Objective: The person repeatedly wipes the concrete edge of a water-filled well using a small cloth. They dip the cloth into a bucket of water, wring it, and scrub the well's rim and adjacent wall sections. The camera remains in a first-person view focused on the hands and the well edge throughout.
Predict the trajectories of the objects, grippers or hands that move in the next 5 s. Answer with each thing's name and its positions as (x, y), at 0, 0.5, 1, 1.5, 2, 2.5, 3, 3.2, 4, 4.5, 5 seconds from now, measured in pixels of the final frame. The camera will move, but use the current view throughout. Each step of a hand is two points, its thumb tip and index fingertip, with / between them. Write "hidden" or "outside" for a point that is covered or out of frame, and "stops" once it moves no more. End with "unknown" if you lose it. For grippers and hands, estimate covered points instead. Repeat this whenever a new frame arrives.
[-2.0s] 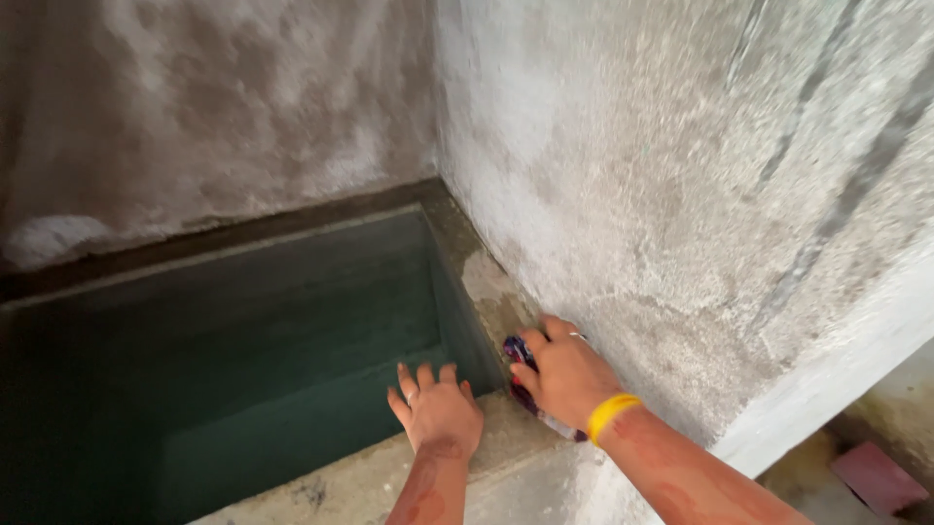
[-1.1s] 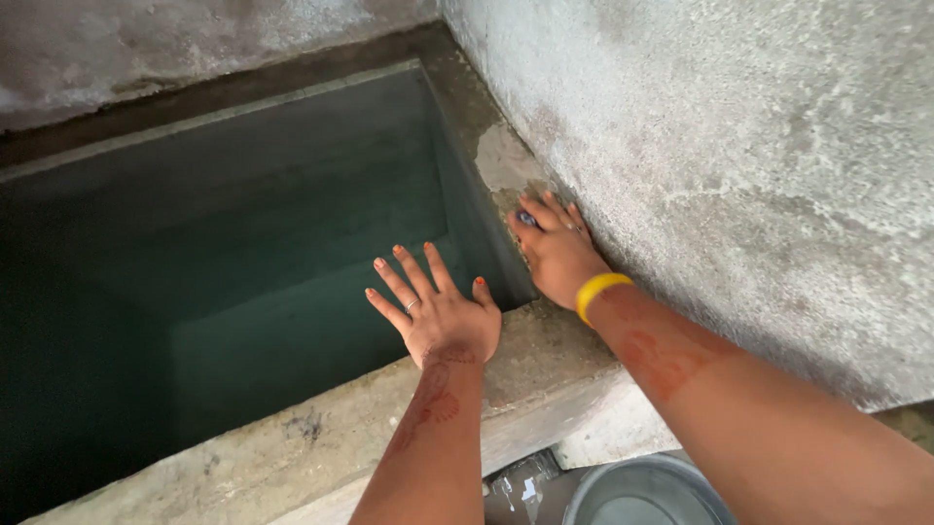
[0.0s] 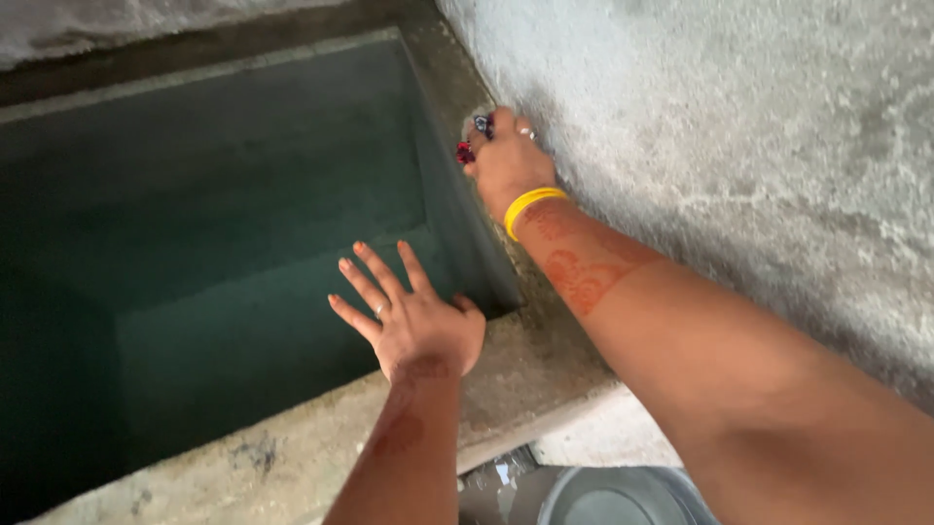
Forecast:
small red and dark blue patterned cloth: (477, 136) (502, 184) (489, 170) (507, 287) (488, 194) (473, 176) (517, 224) (519, 229) (490, 193) (475, 173) (487, 251)
left hand: (455, 302)/(393, 243) (451, 311)/(386, 256) (453, 316)/(389, 265) (446, 325)/(392, 274) (458, 298)/(421, 232) (469, 309)/(415, 237) (468, 303)/(408, 240) (466, 304)/(408, 241) (479, 310)/(410, 237) (465, 330)/(402, 248) (443, 318)/(406, 267)
right hand: (481, 173)/(480, 148) (501, 215)/(510, 207) (491, 196)/(494, 180) (519, 271)/(525, 272) (498, 231)/(487, 197) (480, 192)/(474, 178) (517, 247)/(518, 235) (522, 254)/(518, 238) (505, 220)/(507, 221) (493, 182)/(475, 160) (500, 235)/(502, 229)

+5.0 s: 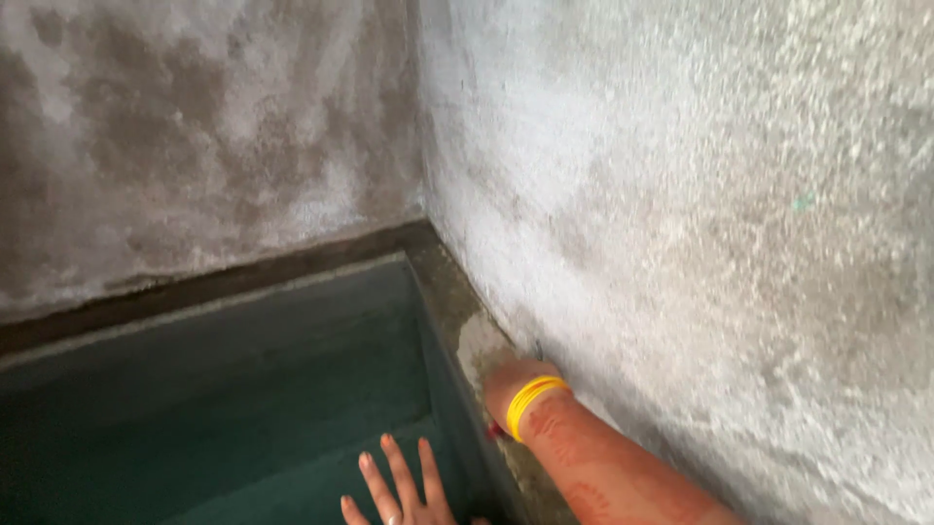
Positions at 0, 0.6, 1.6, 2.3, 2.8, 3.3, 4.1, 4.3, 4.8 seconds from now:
small red and dark blue patterned cloth: (496, 427) (465, 348) (466, 344) (465, 314) (517, 349) (495, 318) (459, 270) (449, 300) (471, 360)
left hand: (457, 502)/(418, 446) (436, 471)/(428, 450) (442, 472)/(433, 466) (444, 470)/(436, 455) (468, 520)/(429, 457) (474, 505)/(431, 442) stops
right hand: (507, 411)/(509, 404) (475, 356)/(469, 351) (470, 365)/(460, 361) (471, 336)/(457, 328) (477, 345)/(483, 347) (467, 311)/(470, 303) (461, 293)/(459, 294) (463, 314)/(445, 298) (481, 341)/(484, 335)

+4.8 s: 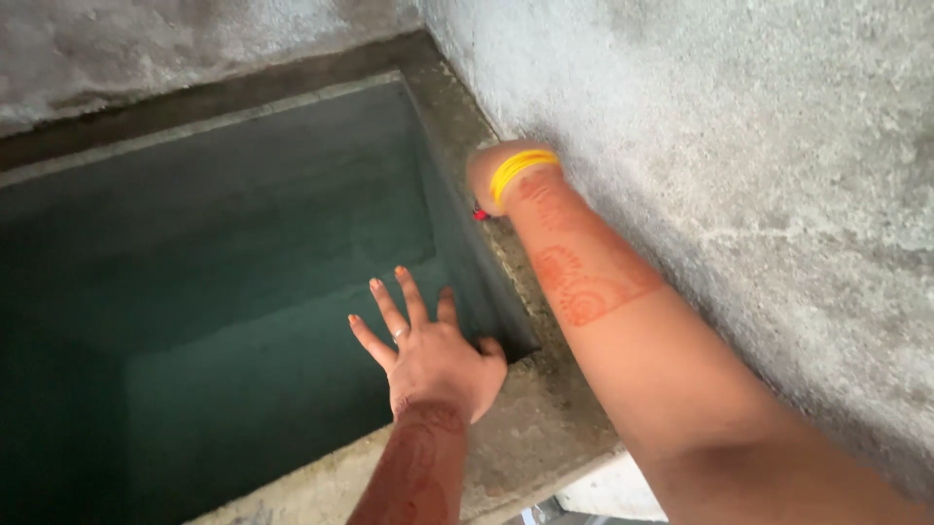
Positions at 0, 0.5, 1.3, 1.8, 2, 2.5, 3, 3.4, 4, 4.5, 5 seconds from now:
small red and dark blue patterned cloth: (480, 213) (467, 138) (476, 171) (538, 238) (525, 223) (529, 184) (540, 265) (600, 357) (534, 279) (545, 209) (561, 235)
left hand: (484, 348)/(437, 291) (483, 347)/(437, 293) (469, 364)/(437, 311) (467, 358)/(441, 308) (468, 356)/(442, 306) (481, 372)/(447, 318) (494, 373)/(446, 319) (484, 362)/(435, 310) (481, 368)/(418, 325) (475, 381)/(423, 330) (474, 374)/(422, 324)
right hand: (492, 189)/(494, 185) (468, 156)/(471, 155) (478, 183)/(476, 178) (478, 232)/(481, 239) (467, 212)/(471, 218) (481, 193)/(482, 193) (537, 290)/(532, 288) (606, 393)/(595, 378) (550, 278)/(541, 266) (494, 200)/(494, 203) (501, 232)/(498, 227)

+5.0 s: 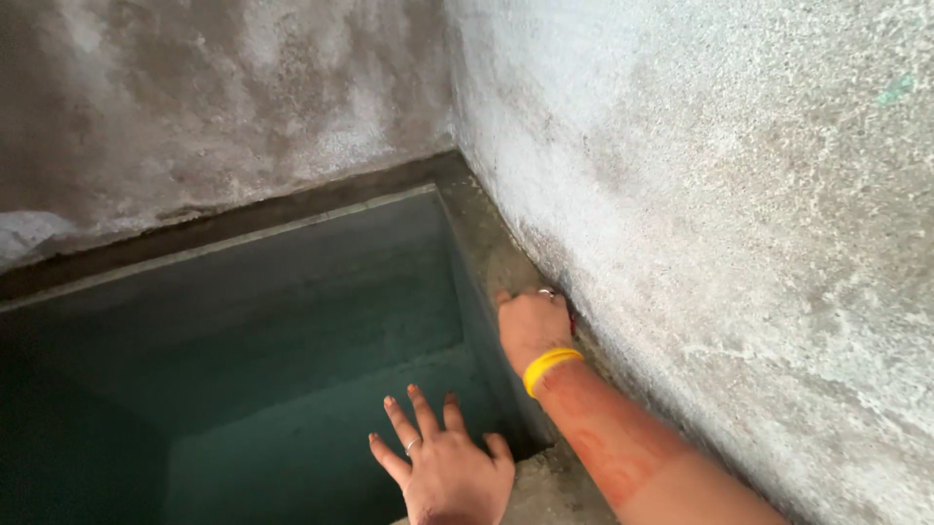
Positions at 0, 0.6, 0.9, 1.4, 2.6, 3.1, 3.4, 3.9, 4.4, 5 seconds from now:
small red and dark blue patterned cloth: (568, 314) (476, 238) (478, 262) (506, 320) (500, 307) (539, 383) (456, 252) (471, 284) (475, 270) (556, 290)
left hand: (487, 443)/(442, 394) (491, 440)/(451, 386) (491, 438)/(452, 386) (490, 427)/(450, 382) (486, 426)/(458, 400) (493, 426)/(444, 400) (489, 452)/(449, 403) (469, 412)/(460, 395) (475, 441)/(455, 409) (495, 429)/(456, 395)
right hand: (514, 310)/(511, 305) (482, 232)/(483, 223) (492, 258)/(490, 256) (521, 315)/(517, 310) (515, 302)/(507, 299) (550, 370)/(541, 369) (468, 274)/(459, 265) (482, 279)/(482, 282) (485, 267)/(481, 261) (513, 305)/(506, 301)

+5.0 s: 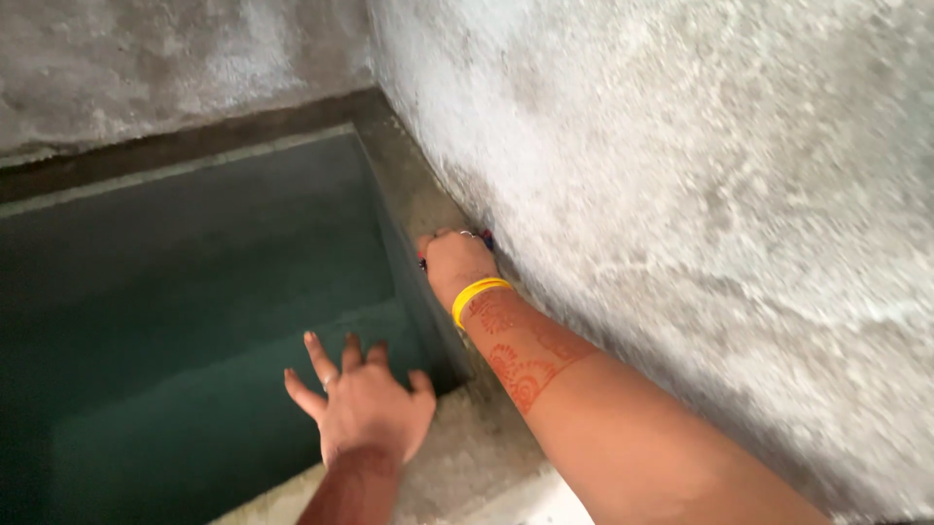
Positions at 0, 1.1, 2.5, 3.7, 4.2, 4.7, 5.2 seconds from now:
small red and dark blue patterned cloth: (482, 241) (479, 247) (453, 280) hidden (473, 367) (469, 349) hidden
left hand: (412, 378)/(373, 347) (405, 385)/(391, 370) (403, 388)/(379, 375) (430, 421)/(411, 415) (409, 407)/(403, 371) (407, 399)/(403, 367) (409, 399)/(401, 359)
right hand: (438, 257)/(431, 253) (427, 254)/(424, 256) (443, 293)/(432, 287) (520, 379)/(510, 363) (484, 370)/(480, 356) (447, 350)/(461, 353) (461, 339)/(461, 314)

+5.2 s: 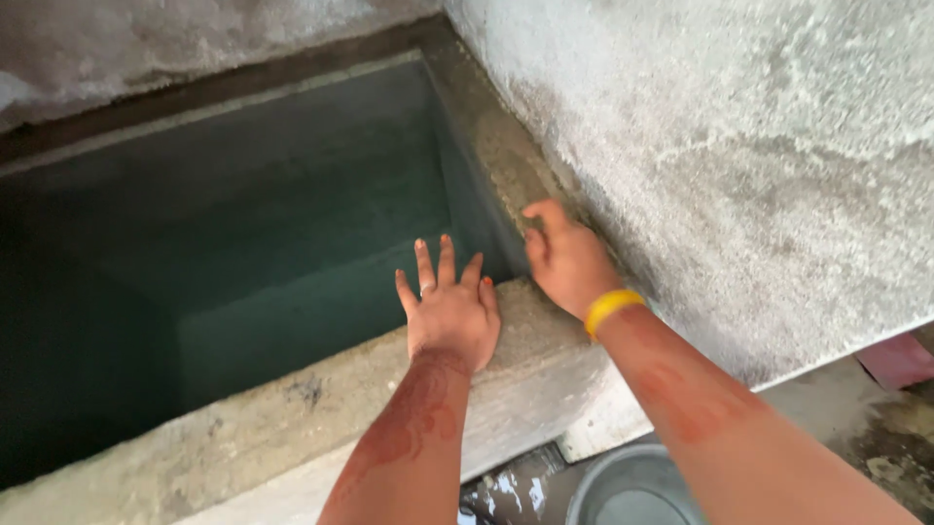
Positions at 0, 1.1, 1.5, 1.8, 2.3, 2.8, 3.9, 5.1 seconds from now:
small red and dark blue patterned cloth: hidden (536, 243) (535, 226) (533, 270) (534, 235) (532, 220) (545, 247) (568, 276)
left hand: (484, 284)/(473, 256) (484, 280)/(477, 265) (483, 281)/(477, 270) (483, 281)/(480, 276) (481, 282)/(477, 281) (480, 281)/(473, 272) (483, 288)/(480, 283) (485, 281)/(479, 288)
right hand: (530, 233)/(530, 210) (520, 241)/(523, 226) (523, 224)/(525, 210) (521, 261)/(523, 248) (521, 227)/(521, 220) (521, 215)/(520, 212) (534, 233)/(535, 229) (556, 259)/(554, 246)

